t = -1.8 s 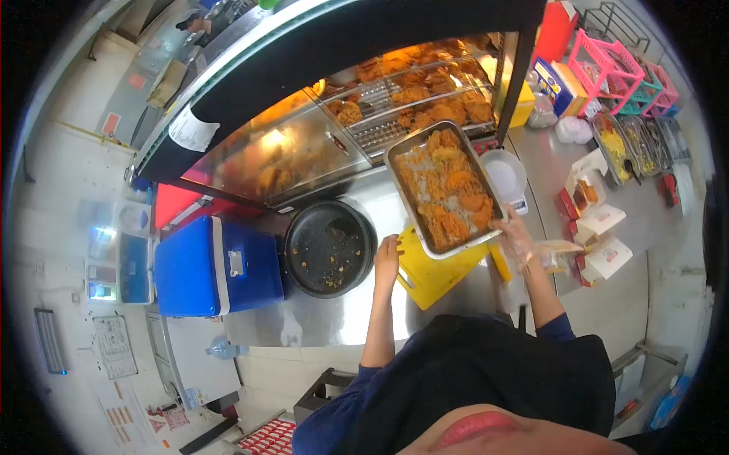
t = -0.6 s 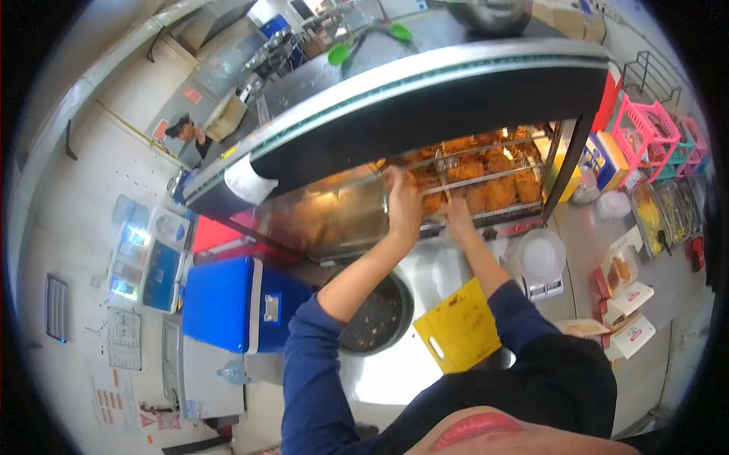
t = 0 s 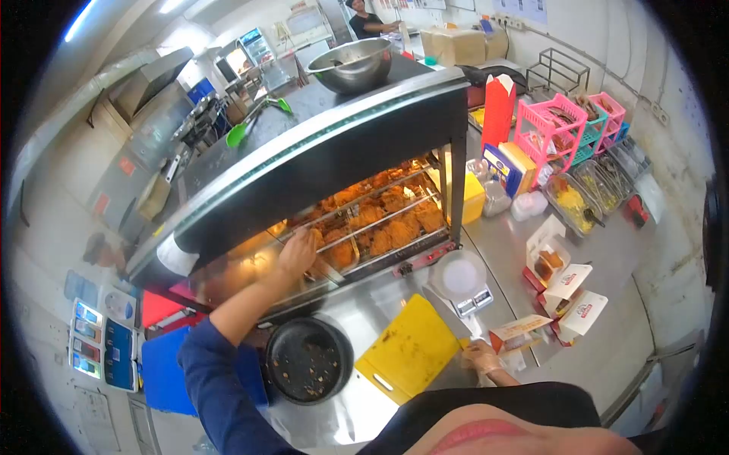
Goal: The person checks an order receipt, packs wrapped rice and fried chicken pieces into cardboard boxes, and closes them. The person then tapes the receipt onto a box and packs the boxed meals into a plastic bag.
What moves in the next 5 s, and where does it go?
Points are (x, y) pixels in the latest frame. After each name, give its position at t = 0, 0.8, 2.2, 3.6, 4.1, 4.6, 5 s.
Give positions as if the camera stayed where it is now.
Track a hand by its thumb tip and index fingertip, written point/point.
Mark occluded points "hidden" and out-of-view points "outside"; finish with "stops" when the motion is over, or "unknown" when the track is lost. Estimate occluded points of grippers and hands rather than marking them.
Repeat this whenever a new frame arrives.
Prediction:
sliding glass warmer door: (251, 267) (377, 226) stops
sliding glass warmer door: (237, 273) (237, 273) (237, 273) (237, 273) (260, 278) (294, 266) (294, 266)
orange-lidded cardboard meal box: (518, 336) (518, 336) (518, 336) (535, 340) (489, 351) stops
white order receipt: hidden hidden (551, 326) (560, 346) hidden hidden hidden
left hand: (309, 253)/(309, 240) (434, 322)/(433, 318) (556, 343)/(554, 326) (522, 348)/(518, 339) (332, 266)/(298, 271) (306, 360)/(307, 357) (318, 419)/(312, 421)
right hand: (467, 354)/(470, 346) (512, 339)/(495, 328) (610, 321)/(608, 322) (602, 276)/(593, 260) (511, 280)/(505, 263) (332, 332)/(326, 325) (272, 262)/(275, 257)

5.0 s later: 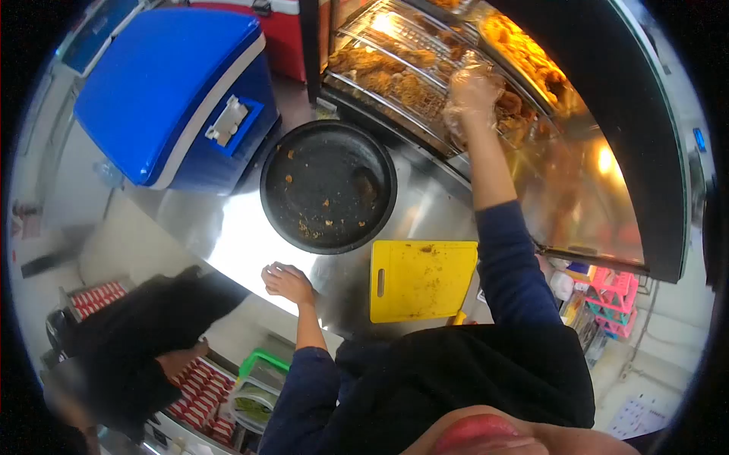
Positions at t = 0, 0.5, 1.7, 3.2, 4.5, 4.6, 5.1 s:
fried chicken piece: (476, 71) (460, 70) (496, 349) hidden (516, 370) stops
fried chicken piece: hidden hidden hidden hidden (508, 424) (511, 427) (507, 357)
left hand: (285, 268)/(275, 264) (285, 266)/(277, 263) (287, 269)/(277, 272) (285, 268)/(274, 264) (435, 412)/(444, 393) (425, 387)/(433, 376) (466, 350)/(467, 344)
right hand: (459, 83)/(462, 82) (459, 88)/(470, 72) (494, 351)/(505, 347) (427, 93)/(431, 65) (510, 416)/(505, 403) (512, 419)/(506, 406) (496, 345)/(498, 341)

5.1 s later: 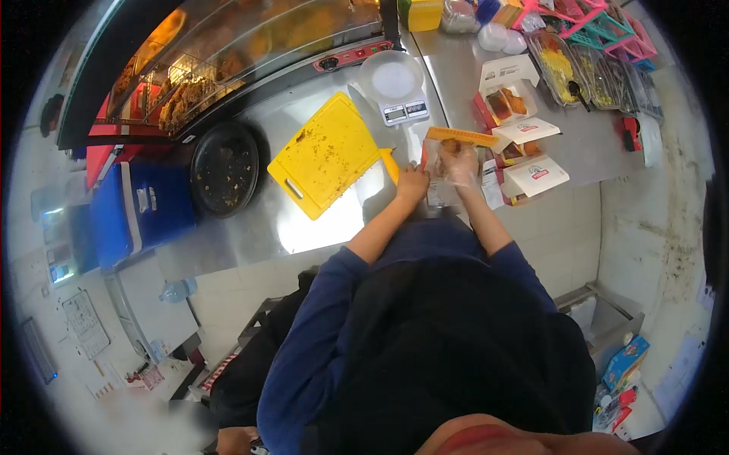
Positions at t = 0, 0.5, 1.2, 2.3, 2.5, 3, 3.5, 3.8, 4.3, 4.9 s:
sliding glass warmer door: (282, 36) (282, 36) (282, 36) (282, 36) (282, 36) (282, 36) (282, 36) (273, 34) (197, 57) (172, 94)
orange-lidded cardboard meal box: (453, 154) (444, 152) stops
fried chicken piece: (451, 148) (432, 146) (426, 152) (419, 156) stops
left hand: (424, 179)/(423, 173) (417, 179)/(417, 177) (416, 169)/(406, 150) (411, 172)/(403, 142) (411, 172)/(403, 143) (414, 171)/(402, 141) (352, 99)/(344, 73) (356, 8)/outside (257, 51)/(266, 34) (260, 101)/(249, 93)
right hand: (440, 148)/(448, 143) (423, 151)/(441, 133) (432, 159)/(431, 139) (425, 161)/(413, 140) (423, 166)/(417, 142) (437, 167)/(436, 147) (431, 158)/(425, 147) (456, 172)/(453, 165) (486, 235)/(487, 226) (515, 214)/(514, 207)

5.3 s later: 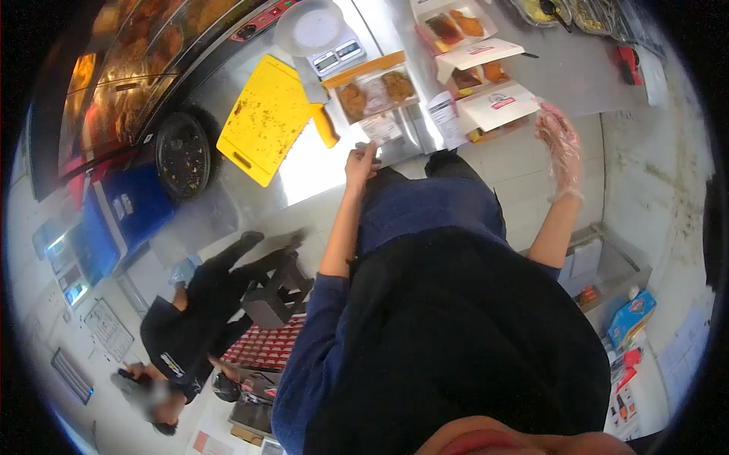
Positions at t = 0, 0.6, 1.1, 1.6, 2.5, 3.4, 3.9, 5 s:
black serving spoon: (550, 9) (550, 9) (550, 9) (550, 9) outside (538, 9) (545, 4) (355, 82)
left hand: (373, 142)/(368, 153) (409, 130)/(377, 109) (385, 103)/(379, 79) (384, 100)/(384, 72) (549, 57)/(533, 27) (547, 60)/(527, 33) (525, 125)/(503, 110) (396, 136)/(388, 117)
right hand: (547, 116)/(543, 106) (603, 117)/(595, 108) (591, 140)/(583, 129) (598, 120)/(590, 113) (554, 0)/outside (537, 6)/(539, 3) outside (365, 77)/(334, 75)

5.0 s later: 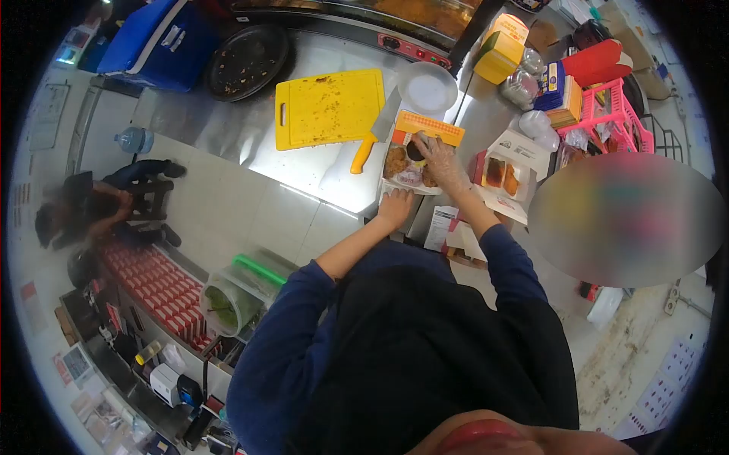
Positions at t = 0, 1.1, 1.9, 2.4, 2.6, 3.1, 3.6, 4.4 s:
black serving spoon: (416, 150) (419, 158) (534, 207) (582, 235) stops
left hand: (403, 208)/(410, 191) (405, 198)/(406, 184) (464, 229)/(456, 216) (509, 252)/(508, 243) (589, 280)/(594, 267) (577, 251)/(572, 235) (570, 255)/(567, 238) (421, 251)/(417, 249)
right hand: (432, 156)/(419, 136) (416, 174)/(420, 158) (566, 223)/(561, 212) (593, 221)/(590, 210) (614, 217)/(607, 203) (565, 246)/(562, 235) (586, 267)/(583, 264) (587, 213)/(596, 209)

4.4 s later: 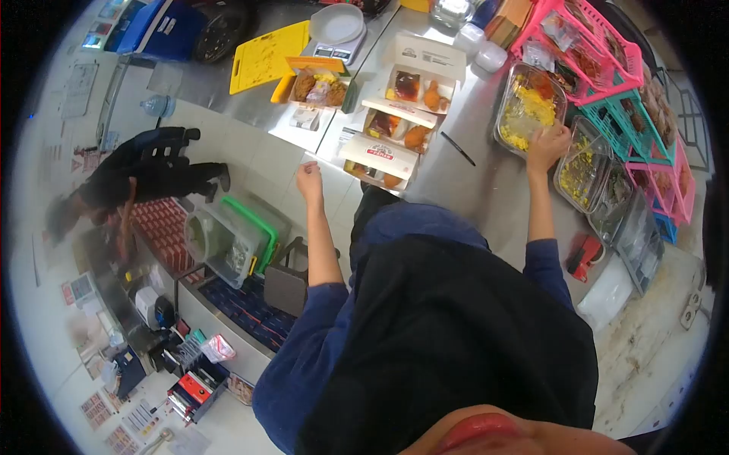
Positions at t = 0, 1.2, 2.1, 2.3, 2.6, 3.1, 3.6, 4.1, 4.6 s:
black pen: (458, 149) (515, 220) (492, 187) (494, 187) (491, 189) (491, 195) (485, 180) (485, 182) (479, 186)
left hand: (316, 162)/(316, 162) (473, 186)/(474, 161) (476, 189)/(472, 156) stops
right hand: (539, 126)/(549, 117) (517, 210)/(512, 204) (487, 170)/(485, 171) (485, 169)/(484, 171) (480, 171)/(479, 173) (482, 176)/(480, 181) (488, 185)/(484, 171) (489, 201)/(488, 191) (412, 153)/(430, 153)

